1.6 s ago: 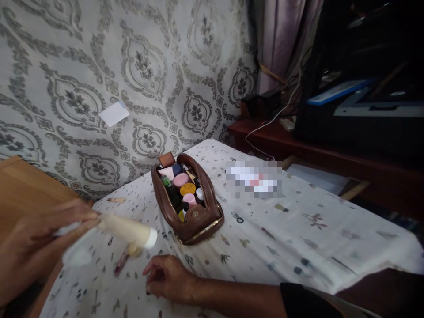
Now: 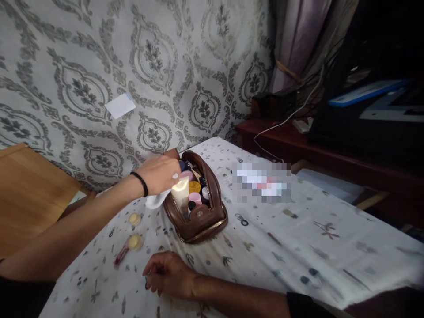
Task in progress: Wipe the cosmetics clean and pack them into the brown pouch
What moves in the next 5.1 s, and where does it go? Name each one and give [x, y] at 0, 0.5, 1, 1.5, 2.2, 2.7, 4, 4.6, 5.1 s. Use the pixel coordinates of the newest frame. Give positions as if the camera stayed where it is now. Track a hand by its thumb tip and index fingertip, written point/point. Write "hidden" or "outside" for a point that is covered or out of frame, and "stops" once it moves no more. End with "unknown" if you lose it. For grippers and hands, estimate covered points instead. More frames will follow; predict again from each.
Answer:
white wet wipe: [156, 199] [154, 195] [161, 194] [135, 197] [136, 217] [146, 248] [143, 258] [138, 275] [140, 268]
small round yellow jar: [134, 219] [134, 219] [134, 219] [134, 219] [146, 234] [157, 247] [156, 248] [151, 256] [154, 253]
left hand: [174, 177]/[174, 181] [175, 180]/[182, 186] [179, 181]/[187, 184] [144, 184]/[151, 169] [140, 216]/[139, 214] [151, 247]/[151, 244] [150, 261]/[142, 240] [128, 262]/[141, 253] [137, 263]/[137, 244]
right hand: [146, 283]/[145, 278] [148, 282]/[145, 278] [148, 282]/[146, 279] [141, 282]/[145, 276] [140, 271]/[145, 270] [152, 240]/[149, 255] [144, 255]/[148, 252] [138, 272]/[136, 270] [140, 270]/[142, 254]

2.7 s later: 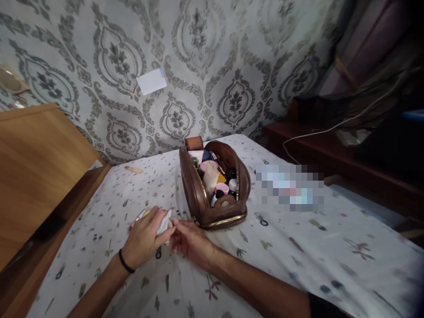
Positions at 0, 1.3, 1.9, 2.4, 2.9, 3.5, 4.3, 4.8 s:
white wet wipe: [164, 223] [162, 231] [159, 245] [161, 239] [162, 246] [152, 240] [152, 240] [161, 178]
small round yellow jar: [170, 225] [167, 227] [162, 233] [164, 231] [165, 241] [162, 237] [164, 236] [187, 161]
left hand: [171, 223]/[169, 221] [168, 235]/[163, 215] [152, 231]/[161, 227] [158, 234]/[159, 217] [161, 239]/[167, 229] [147, 218]/[147, 218] [168, 242]/[176, 227] [184, 165]/[185, 156]
right hand: [175, 217]/[167, 230] [166, 229]/[167, 228] [162, 242]/[156, 240] [164, 240]/[162, 227] [164, 234]/[159, 234] [164, 244]/[159, 234] [166, 235]/[167, 229] [178, 214]/[168, 223]

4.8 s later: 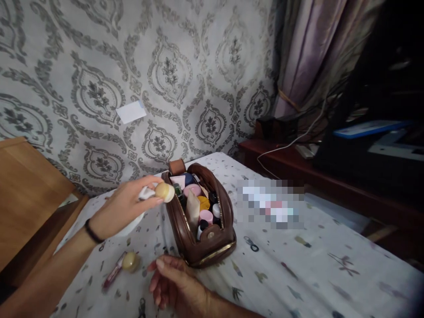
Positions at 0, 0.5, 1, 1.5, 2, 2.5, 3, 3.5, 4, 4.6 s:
white wet wipe: [136, 216] [162, 206] [159, 209] [158, 206] [149, 202] [115, 238] [118, 273] [134, 291] [142, 316] [137, 308]
small round yellow jar: [164, 192] [183, 193] [184, 205] stops
small round yellow jar: [131, 261] [131, 261] [131, 261] [131, 261] [131, 261] [131, 261] [130, 263] [150, 281] [151, 302] [148, 288]
left hand: [161, 198]/[163, 187] [183, 196]/[185, 191] [180, 212]/[181, 201] [178, 215]/[181, 202] [180, 191]/[183, 185] [128, 232]/[128, 236] [130, 265]/[131, 254] [147, 289]/[150, 264] [150, 283]/[162, 267] [155, 294]/[152, 277]
right hand: [158, 258]/[149, 270] [157, 261]/[149, 274] [156, 261]/[149, 273] [155, 262]/[149, 273] [155, 262]/[150, 273] [152, 264]/[149, 273] [150, 268]/[147, 274] [150, 269]/[142, 276] [142, 298]/[135, 296] [146, 286]/[143, 288]

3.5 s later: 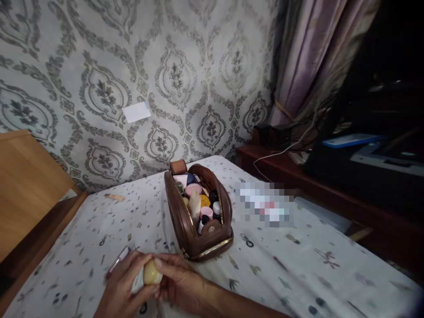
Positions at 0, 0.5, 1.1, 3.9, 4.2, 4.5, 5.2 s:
white wet wipe: [138, 281] [148, 301] [144, 293] hidden [144, 297] stops
small round yellow jar: [152, 273] [155, 291] [152, 278] [149, 284] [152, 285] [148, 278] [147, 280]
left hand: [150, 280]/[153, 256] [155, 272]/[166, 258] [161, 281]/[157, 266] unknown
right hand: [156, 259]/[146, 267] [150, 283]/[140, 283] [153, 273]/[148, 276] [144, 304]/[143, 284] [145, 295]/[144, 285] [143, 298]/[143, 280] [143, 284]/[145, 269]

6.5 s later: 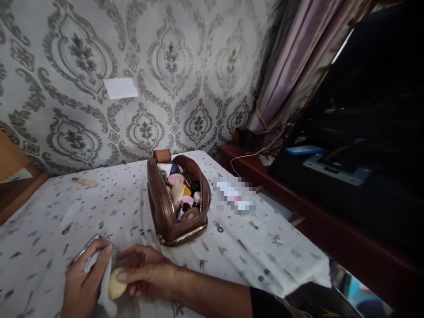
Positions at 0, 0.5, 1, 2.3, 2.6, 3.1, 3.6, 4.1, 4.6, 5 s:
white wet wipe: [105, 284] [108, 275] hidden [153, 175] [152, 175] [150, 175] [108, 185] hidden hidden hidden
small round yellow jar: [117, 283] [125, 266] hidden [176, 178] [174, 179] stops
slim beige tube with silver cap: [85, 182] [85, 182] [85, 182] [85, 182] [85, 182] [85, 182] [85, 182] [85, 182] [91, 192] [98, 203]
left hand: [112, 245]/[111, 251] [129, 272]/[129, 252] unknown
right hand: [114, 284]/[116, 259] [123, 261]/[126, 248] [132, 245]/[126, 246] [132, 254]/[130, 252] [131, 255]/[129, 253] [131, 254]/[129, 252] [131, 247]/[129, 249] [133, 240]/[127, 248] [136, 240]/[128, 250] [130, 251]/[123, 253]

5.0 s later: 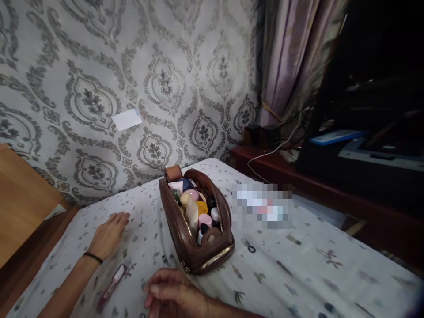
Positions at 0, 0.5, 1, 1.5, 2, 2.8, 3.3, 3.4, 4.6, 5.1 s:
white wet wipe: hidden [122, 293] [139, 294] outside outside outside outside outside stops
slim beige tube with silver cap: [120, 236] [134, 265] [131, 269] [130, 272] [118, 284] [131, 286] [120, 297] [118, 298] stops
left hand: [122, 223]/[129, 218] [131, 240]/[137, 234] [134, 272]/[135, 255] [141, 304]/[148, 309] [136, 309]/[142, 297] [119, 293]/[123, 286] [102, 282]/[113, 290] [100, 282]/[113, 295] [105, 283]/[112, 285] [107, 284]/[113, 283]
right hand: [150, 291]/[146, 291] [147, 270]/[142, 281] [142, 278]/[144, 282] [140, 281]/[142, 279] [130, 302]/[137, 289] [143, 270]/[147, 269] [137, 289]/[139, 276] [137, 292]/[139, 277] [138, 284]/[141, 283] [139, 284]/[141, 284]

